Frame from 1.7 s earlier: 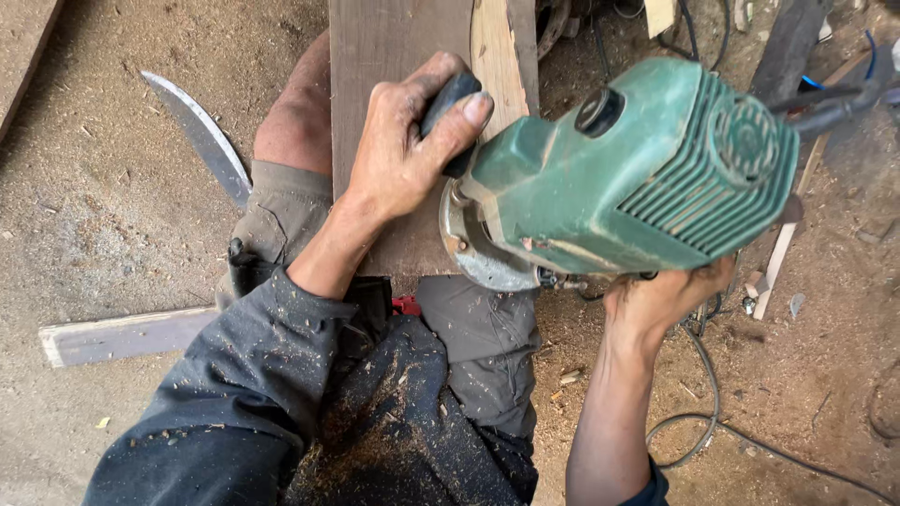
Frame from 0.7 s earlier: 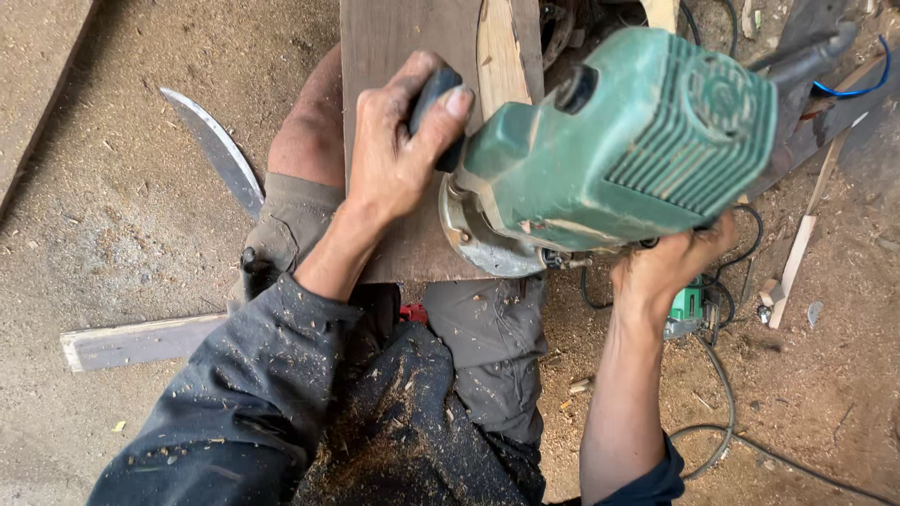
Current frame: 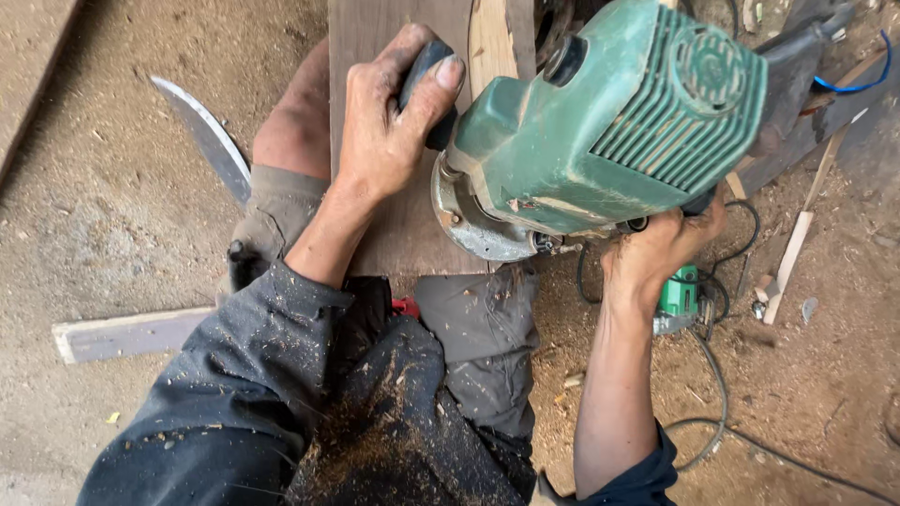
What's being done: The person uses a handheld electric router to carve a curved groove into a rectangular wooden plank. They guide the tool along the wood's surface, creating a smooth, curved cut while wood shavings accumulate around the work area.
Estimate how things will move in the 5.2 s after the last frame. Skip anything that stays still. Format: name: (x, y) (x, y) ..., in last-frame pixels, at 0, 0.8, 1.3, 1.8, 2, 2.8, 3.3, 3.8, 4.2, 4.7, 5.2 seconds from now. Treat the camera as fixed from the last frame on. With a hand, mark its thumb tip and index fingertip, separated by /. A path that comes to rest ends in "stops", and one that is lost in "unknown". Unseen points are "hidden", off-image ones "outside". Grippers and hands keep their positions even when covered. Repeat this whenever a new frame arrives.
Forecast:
large green electric router: (598, 138) (570, 66) (580, 129) (589, 115) (579, 105) (599, 112) (606, 149) (610, 161) (615, 172) (616, 180) (616, 179)
left hand: (453, 66)/(436, 79) outside/(426, 19) (438, 71)/(421, 89) (447, 48)/(421, 63) (437, 40)/(430, 50) (460, 44)/(450, 53) (457, 106)/(447, 91) (464, 96)/(452, 96) (470, 104)/(458, 107) (472, 105)/(458, 105) (477, 107)/(461, 104)
right hand: (663, 186)/(674, 159) (647, 107)/(650, 96) (658, 163)/(653, 163) (655, 160)/(665, 137) (647, 149)/(663, 120) (673, 149)/(672, 147) (689, 185)/(688, 164) (690, 188)/(690, 173) (688, 205)/(701, 189) (687, 235)/(695, 226) (685, 233)/(691, 218)

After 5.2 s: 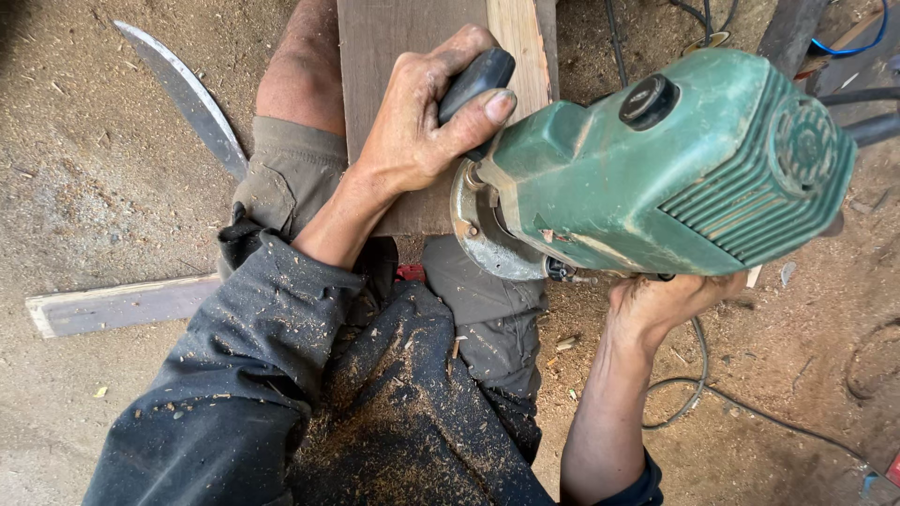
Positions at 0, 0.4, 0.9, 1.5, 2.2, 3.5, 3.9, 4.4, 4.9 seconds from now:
large green electric router: (644, 180) (637, 159) (627, 140) (643, 177) (627, 195) (621, 165) (630, 163) (633, 161) (626, 152)
left hand: (508, 102)/(484, 92) (492, 92)/(475, 76) (484, 68)/(465, 61) (501, 97)/(481, 89) (509, 104)/(498, 91) (523, 70)/(516, 71) (528, 71)/(518, 72) (528, 74)/(514, 67) (524, 63)/(513, 57)
right hand: (705, 235)/(710, 217) (703, 213)/(714, 194) (693, 188)/(702, 162) (699, 228)/(710, 209) (672, 256)/(679, 235) (736, 236)/(694, 219) (744, 237)/(705, 215) (745, 242)/(703, 210) (746, 227)/(703, 200)

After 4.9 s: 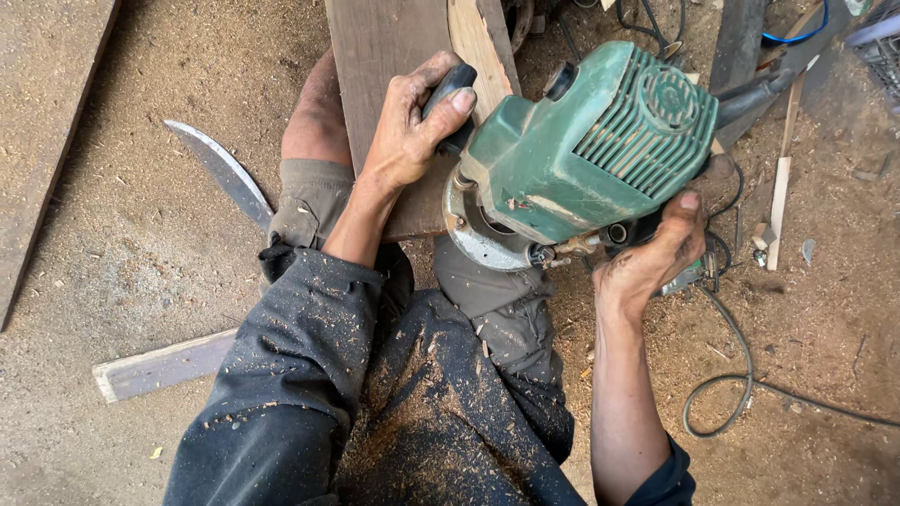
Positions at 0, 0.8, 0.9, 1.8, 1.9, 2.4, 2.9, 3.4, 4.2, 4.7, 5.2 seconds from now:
large green electric router: (577, 155) (579, 149) (578, 144) (580, 134) (579, 133) (566, 125) (566, 118) (560, 106) (566, 115) (568, 116) (566, 108)
left hand: (470, 97)/(466, 95) (467, 91)/(466, 92) (465, 89)/(465, 91) (466, 79)/(476, 51) (464, 80)/(466, 70) (454, 76)/(454, 77) (451, 73)/(455, 55) (438, 62)/(445, 47) (447, 65)/(451, 50) (445, 60)/(453, 55) (443, 59)/(442, 41)
right hand: (696, 201)/(661, 186) (690, 198)/(652, 194) (694, 203)/(651, 196) (695, 190)/(657, 185) (693, 192)/(652, 186) (689, 168)/(650, 173) (685, 157)/(646, 166) (680, 151)/(646, 167) (685, 159)/(641, 163) (680, 158)/(642, 147) (683, 155)/(647, 151)

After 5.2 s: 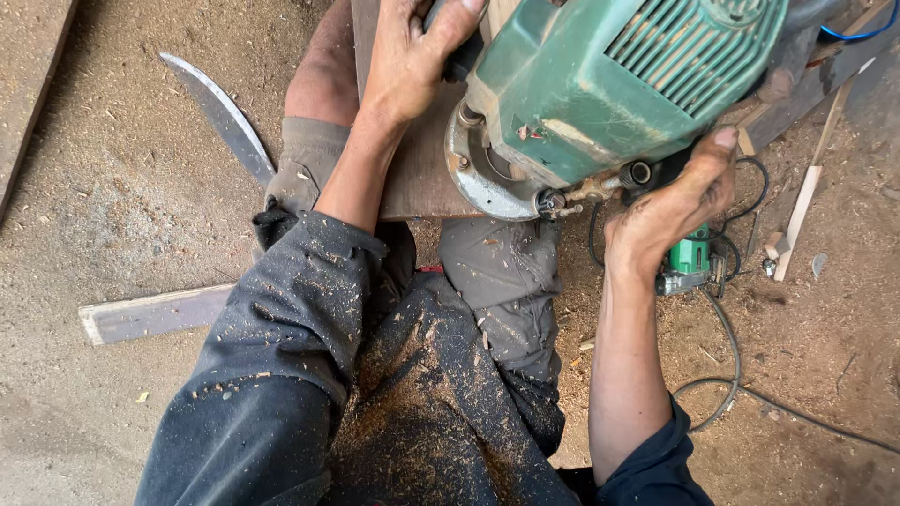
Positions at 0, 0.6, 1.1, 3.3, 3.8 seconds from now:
large green electric router: (605, 79) (598, 75) (592, 68) (582, 61) (563, 48)
left hand: (474, 7)/outside (463, 7)/(453, 16) (455, 3)/(448, 19) outside/(435, 20) outside/(434, 17)
right hand: (730, 144)/(687, 137) (734, 131)/(688, 137) (731, 123)/(685, 117) (733, 104)/(699, 74) (726, 53)/(681, 35)

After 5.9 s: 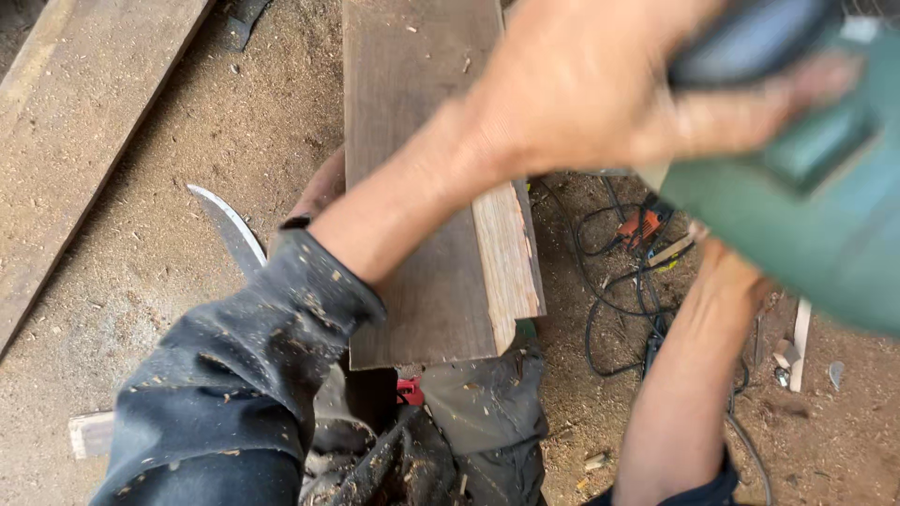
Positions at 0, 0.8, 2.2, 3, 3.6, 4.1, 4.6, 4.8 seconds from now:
large green electric router: (795, 183) (610, 377) hidden (589, 338) (670, 412) (848, 454) (575, 149) (551, 115)
left hand: (752, 168)/(776, 84) (632, 417)/(656, 400) (549, 383)/(559, 369) (552, 393)/(563, 377) (683, 488)/(685, 439) outside/(811, 448) (440, 90)/(432, 104) (429, 59)/(409, 86)
right hand: (838, 171)/(835, 151) (596, 382)/(590, 363) (527, 195)/(516, 158) (634, 384)/(633, 367) (652, 411)/(629, 389) (873, 380)/(887, 341) (650, 190)/(669, 168) (632, 162)/(644, 141)

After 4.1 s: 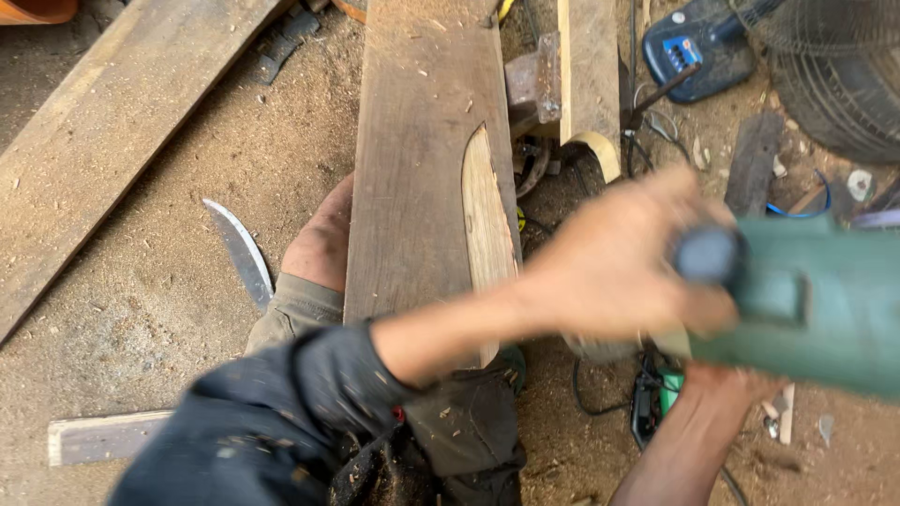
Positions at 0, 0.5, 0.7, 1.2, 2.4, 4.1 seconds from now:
large green electric router: (766, 298) (520, 62) (504, 48) (513, 57) (522, 54) (527, 57)
left hand: (705, 313)/(709, 244) (412, 5)/(407, 23) (408, 0)/(393, 24) (418, 19)/(411, 44) (416, 18)/(414, 51) (428, 20)/(434, 32)
right hand: (796, 264)/(806, 235) (587, 106)/(599, 84) (575, 93)/(581, 73) (582, 66)/(590, 32) (582, 52)/(592, 26) (586, 74)/(608, 44)

